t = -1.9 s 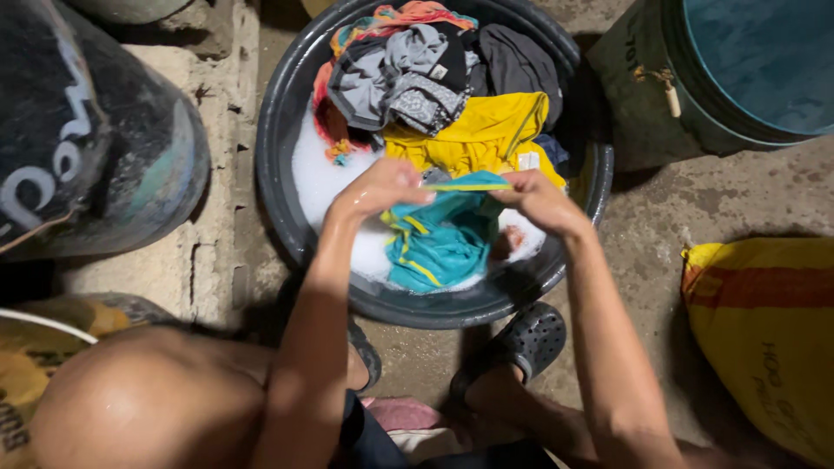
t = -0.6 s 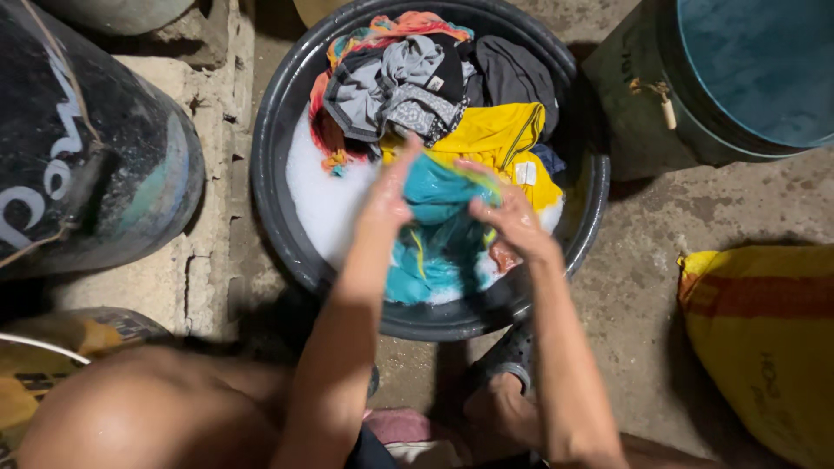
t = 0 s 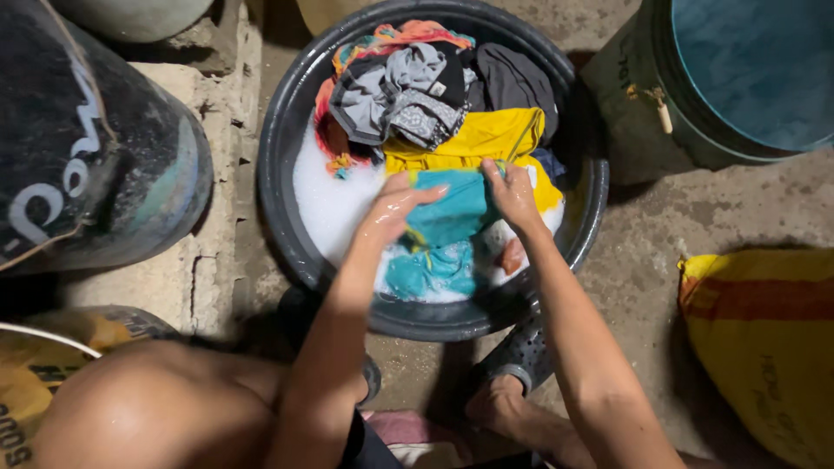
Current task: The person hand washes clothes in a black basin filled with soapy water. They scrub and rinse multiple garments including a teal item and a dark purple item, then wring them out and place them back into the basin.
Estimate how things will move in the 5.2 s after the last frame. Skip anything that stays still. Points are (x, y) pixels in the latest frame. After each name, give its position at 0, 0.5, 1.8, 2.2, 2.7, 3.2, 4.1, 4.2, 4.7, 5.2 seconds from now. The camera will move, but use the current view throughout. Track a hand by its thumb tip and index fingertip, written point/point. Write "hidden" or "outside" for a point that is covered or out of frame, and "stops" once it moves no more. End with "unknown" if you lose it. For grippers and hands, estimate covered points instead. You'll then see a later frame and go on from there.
teal garment with yellow trim: (447, 228) (429, 275) (431, 219) (453, 243) (470, 220) (455, 230) (450, 184) (451, 191) (456, 208) (428, 223)
left hand: (436, 190)/(432, 180) (426, 252)/(423, 249) (393, 146)/(411, 157) (453, 174)/(466, 178) (457, 229)/(457, 223) (440, 186)/(461, 185) (420, 143)/(435, 138) (433, 146)/(447, 146) (433, 190)/(437, 185) (411, 246)/(404, 239)
right hand: (487, 164)/(493, 184) (454, 235)/(460, 232) (451, 222)/(446, 199) (469, 154)/(457, 176) (487, 166)/(490, 170) (477, 167)/(462, 182) (501, 186)/(478, 186) (488, 150)/(464, 168) (519, 141)/(515, 163) (451, 256)/(456, 240)

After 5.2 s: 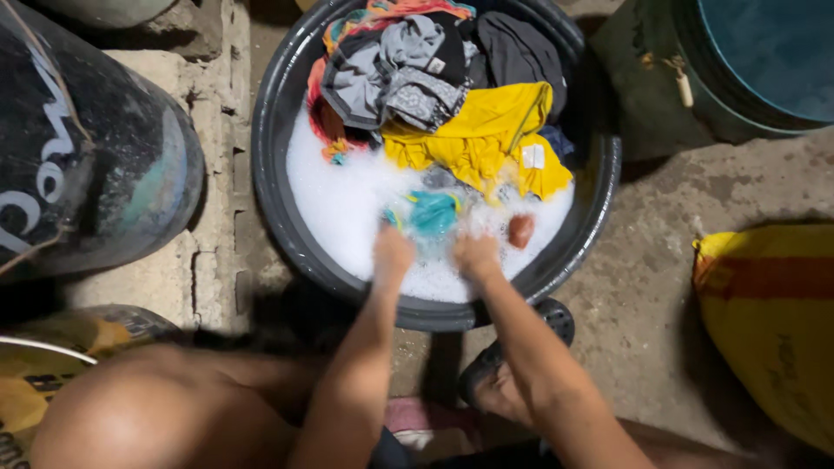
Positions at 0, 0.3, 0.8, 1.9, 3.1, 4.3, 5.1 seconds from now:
teal garment with yellow trim: (429, 216) (428, 230) (426, 208) (456, 211) (442, 209) (446, 222) (468, 233)
left hand: (412, 241)/(404, 233) (416, 231)/(415, 232) (432, 167)/(453, 171) (412, 212)/(396, 209) (445, 183)/(451, 186) (444, 175)/(445, 173) (509, 201)/(505, 198)
right hand: (452, 250)/(458, 233) (458, 242)/(459, 235) (434, 163)/(430, 184) (502, 173)/(499, 180) (443, 171)/(442, 188) (443, 227)/(443, 202) (474, 254)/(475, 207)

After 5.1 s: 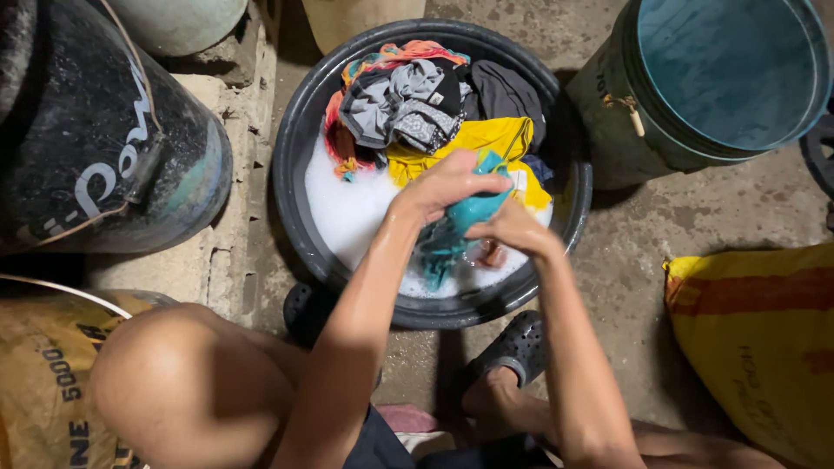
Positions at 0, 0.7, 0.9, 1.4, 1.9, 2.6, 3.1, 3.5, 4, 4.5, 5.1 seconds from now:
teal garment with yellow trim: (464, 215) (475, 185) (479, 176) (477, 169) (480, 172) (478, 170) (500, 177) (505, 184) (509, 192) (609, 99) (678, 78)
left hand: (497, 183)/(494, 184) (439, 181)/(435, 166) (468, 181)/(466, 150) (425, 162)/(468, 172) (459, 147)/(452, 144) (471, 131)/(464, 134) (525, 200)/(532, 179) (508, 256)/(505, 232) (510, 219)/(509, 205) (592, 89)/(590, 98) (627, 96)/(614, 92)
right hand: (469, 235)/(470, 198) (526, 171)/(514, 167) (501, 191)/(484, 180) (494, 162)/(492, 150) (522, 136)/(494, 145) (520, 142)/(497, 145) (456, 171)/(446, 172) (435, 181)/(441, 180) (460, 154)/(463, 155) (676, 103)/(652, 86) (686, 112)/(681, 107)

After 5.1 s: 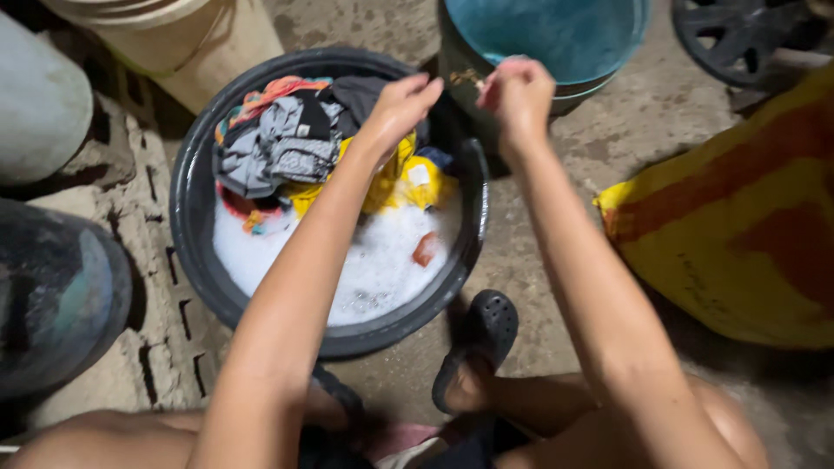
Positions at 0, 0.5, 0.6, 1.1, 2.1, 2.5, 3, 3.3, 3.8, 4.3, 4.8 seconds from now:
yellow garment: (384, 180) (384, 180) (384, 180) (384, 180) (375, 171) (361, 228) (344, 287) (337, 289) (230, 193) (228, 220) (225, 231)
dark purple garment: hidden hidden hidden hidden hidden hidden (276, 223) (276, 223) (276, 223) (299, 226) (321, 229)
rust-orange garment: (425, 249) (383, 251) (373, 252) (305, 248) (208, 260) stops
left hand: (438, 88)/(434, 86) (347, 253)/(349, 261) (336, 250)/(340, 258) (338, 243)/(349, 249) (301, 200)/(287, 178) (317, 197)/(275, 197) (322, 280)/(309, 271) (320, 277)/(312, 273) (243, 176)/(230, 148) (287, 205)/(266, 182) (311, 222)/(285, 228)
right hand: (496, 84)/(491, 82) (366, 274)/(379, 265) (347, 268)/(358, 266) (310, 285)/(316, 288) (364, 176)/(364, 143) (319, 263)/(320, 251) (357, 282)/(366, 255) (349, 289)/(343, 254) (250, 244)/(242, 229) (304, 225)/(304, 227) (360, 304)/(364, 304)

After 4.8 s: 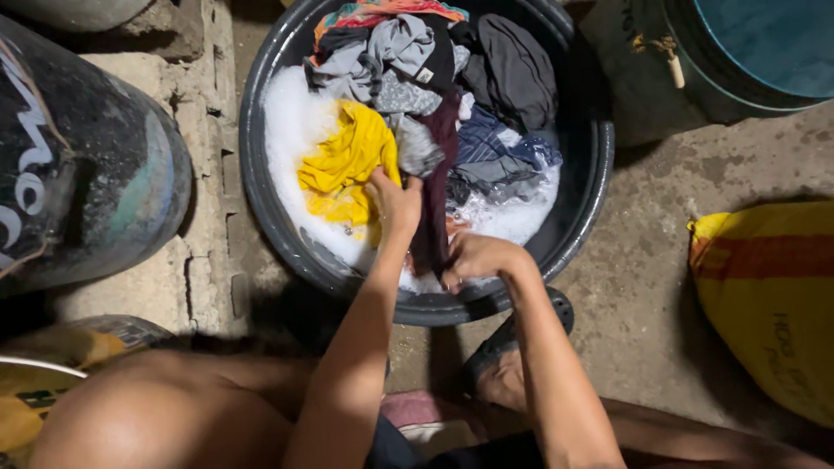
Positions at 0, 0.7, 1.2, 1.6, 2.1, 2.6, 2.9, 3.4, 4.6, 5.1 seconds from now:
dark purple garment: (438, 189) (470, 232) (430, 254) (455, 253) (450, 223) (453, 216) (450, 233) (460, 188) (444, 245) (439, 251)
rust-orange garment: (452, 232) (438, 238) (403, 190) (410, 221) stops
left hand: (412, 173)/(379, 172) (444, 256)/(429, 250) (401, 163)/(382, 142) (437, 252)/(425, 230) (454, 218)/(457, 211) (439, 215)/(443, 208) (446, 241)/(446, 234) (437, 141)/(453, 151) (435, 230)/(428, 221) (443, 238)/(427, 232)
right hand: (450, 278)/(453, 278) (485, 243)/(493, 229) (449, 255)/(455, 254) (447, 230)/(463, 216) (457, 231)/(451, 223) (489, 213)/(502, 202) (457, 242)/(458, 246) (498, 172)/(480, 171) (464, 222)/(480, 213) (447, 258)/(450, 248)

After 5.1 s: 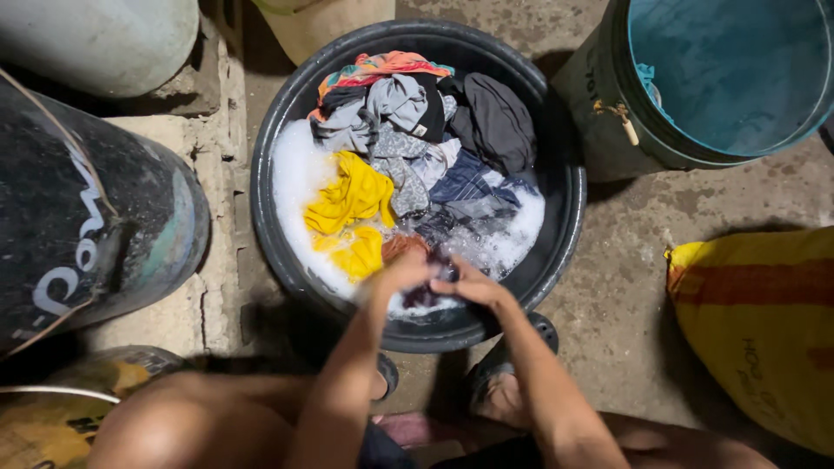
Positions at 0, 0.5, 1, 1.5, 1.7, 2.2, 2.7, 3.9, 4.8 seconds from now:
dark purple garment: (430, 281) (439, 237) (472, 248) (455, 228) (470, 270) (447, 191) (442, 222) (457, 212) (452, 234)
left hand: (434, 268)/(420, 261) (431, 212)/(452, 214) (462, 268)/(458, 265) (452, 201)/(470, 206) (468, 221)/(483, 226) (473, 238)/(469, 213) (412, 214)/(411, 196) (442, 161)/(455, 164) (444, 224)/(445, 214)
right hand: (437, 287)/(441, 276) (457, 194)/(452, 217) (503, 198)/(496, 207) (472, 199)/(458, 222) (505, 164)/(491, 189) (473, 126)/(437, 152) (483, 237)/(488, 238) (481, 187)/(470, 193) (481, 215)/(490, 218)

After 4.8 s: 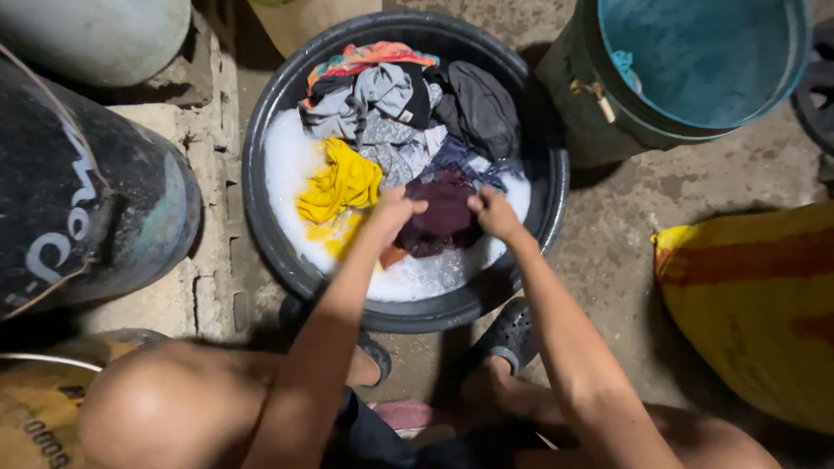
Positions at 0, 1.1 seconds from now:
dark purple garment: (440, 215) (447, 199)
left hand: (431, 204)/(433, 196) (452, 148)/(467, 162)
right hand: (467, 198)/(476, 201) (462, 125)/(457, 154)

